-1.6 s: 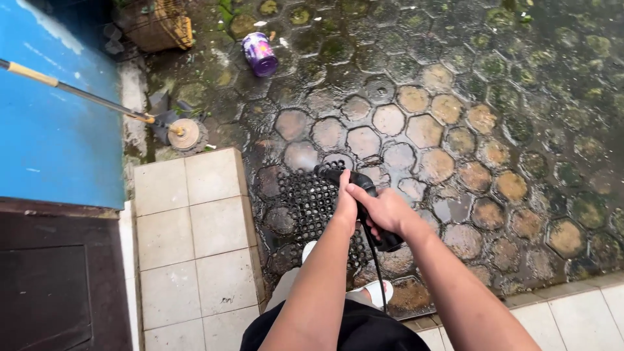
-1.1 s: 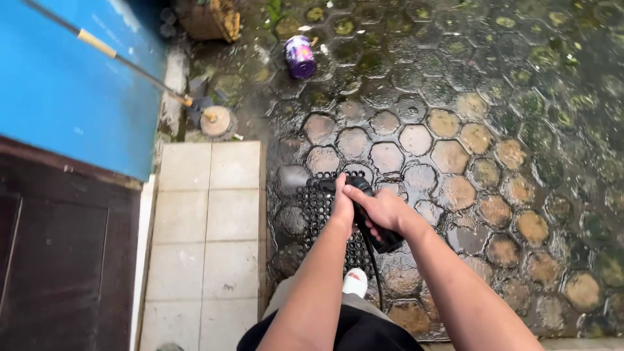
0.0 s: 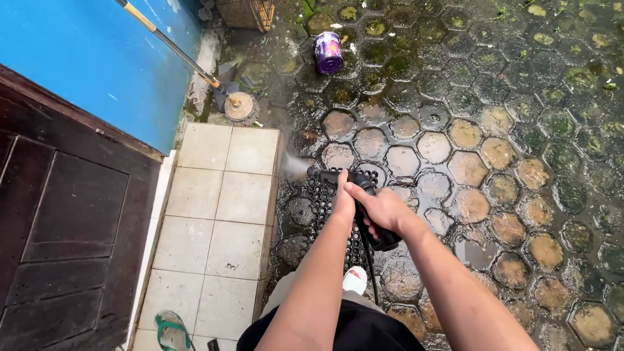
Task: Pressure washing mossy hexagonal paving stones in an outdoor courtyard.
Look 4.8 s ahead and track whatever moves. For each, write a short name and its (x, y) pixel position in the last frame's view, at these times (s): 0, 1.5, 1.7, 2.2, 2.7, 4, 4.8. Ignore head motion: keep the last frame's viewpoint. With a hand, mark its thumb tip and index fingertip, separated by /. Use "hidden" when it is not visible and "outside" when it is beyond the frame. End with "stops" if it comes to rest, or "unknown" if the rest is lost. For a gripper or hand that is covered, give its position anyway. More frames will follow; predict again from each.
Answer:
black pressure washer spray gun: (360, 183) (373, 184) (368, 194) (357, 200) (360, 206) (416, 155) (395, 165)
left hand: (344, 171)/(364, 191) (361, 171)/(380, 186) (353, 179)/(374, 195) (339, 187)/(362, 211) (343, 192)/(366, 214) (407, 137)/(417, 157) (387, 143)/(397, 166)
right hand: (347, 186)/(368, 222) (366, 187)/(386, 225) (359, 195)/(382, 233) (343, 200)/(371, 233) (347, 207)/(374, 240) (413, 158)/(419, 196) (389, 170)/(400, 204)

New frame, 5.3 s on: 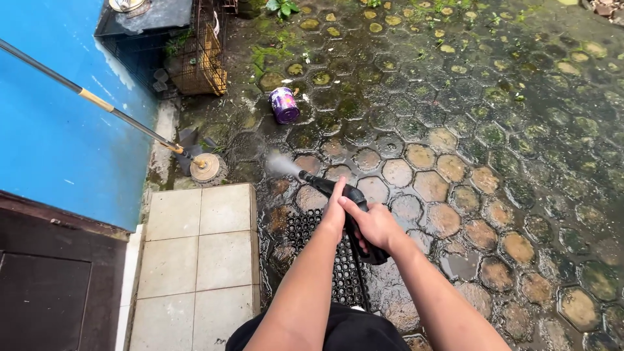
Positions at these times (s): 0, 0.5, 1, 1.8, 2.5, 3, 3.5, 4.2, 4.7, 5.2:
black pressure washer spray gun: (350, 195) (365, 194) (482, 201) (598, 217) outside outside outside (550, 205) (492, 188) (463, 167)
left hand: (341, 179)/(354, 194) (361, 179)/(372, 195) (496, 200)/(478, 210) (613, 223)/(576, 219) outside/(599, 218) outside/(608, 214) outside (551, 179)/(549, 201) (479, 166)/(483, 200) (452, 151)/(458, 180)
right hand: (342, 199)/(360, 227) (357, 196)/(368, 228) (468, 220)/(449, 244) (572, 243)/(538, 263) (602, 227)/(562, 251) (613, 225)/(572, 248) (623, 220)/(581, 241) (568, 204)/(540, 237) (486, 184)/(482, 221) (448, 178)/(449, 193)

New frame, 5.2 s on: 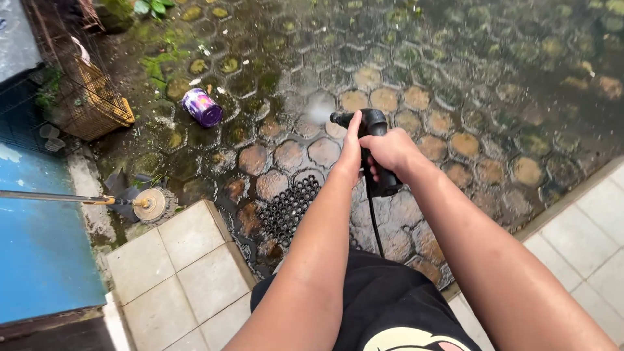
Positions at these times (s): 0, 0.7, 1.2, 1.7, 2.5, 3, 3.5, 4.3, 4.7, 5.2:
black pressure washer spray gun: (371, 125) (376, 115) (386, 115) (394, 113) (393, 114) (390, 115) (392, 112) (398, 121) (393, 123) (396, 119)
left hand: (357, 113)/(375, 137) (361, 107)/(377, 130) (374, 104)/(387, 127) (383, 100)/(393, 120) (384, 102)/(389, 123) (380, 104)/(389, 122) (379, 100)/(388, 118) (388, 109)/(397, 127) (382, 112)/(394, 131) (386, 106)/(398, 128)
right hand: (362, 142)/(369, 156) (369, 130)/(377, 145) (380, 130)/(386, 146) (386, 126)/(392, 140) (386, 127)/(391, 140) (385, 128)/(391, 141) (384, 124)/(390, 137) (391, 132)/(397, 143) (387, 135)/(393, 147) (390, 132)/(394, 147)

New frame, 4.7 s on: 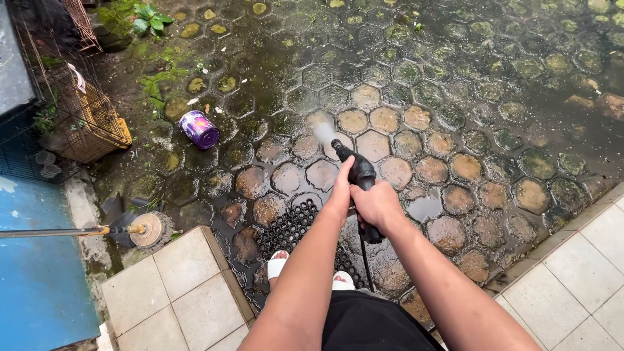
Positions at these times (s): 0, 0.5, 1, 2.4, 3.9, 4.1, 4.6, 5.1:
black pressure washer spray gun: (361, 172) (364, 168) (366, 165) (354, 152) (334, 162) (335, 163) (334, 168) (335, 169)
left hand: (350, 159)/(366, 175) (354, 153)/(369, 173) (356, 151)/(371, 173) (342, 140)/(358, 156) (321, 153)/(335, 173) (321, 153)/(339, 169) (320, 157)/(339, 170) (321, 158)/(339, 171)
right hand: (351, 187)/(359, 199) (355, 184)/(360, 199) (357, 180)/(362, 192) (343, 165)/(353, 183) (323, 175)/(338, 196) (323, 175)/(338, 198) (323, 182)/(335, 199) (330, 188)/(337, 198)

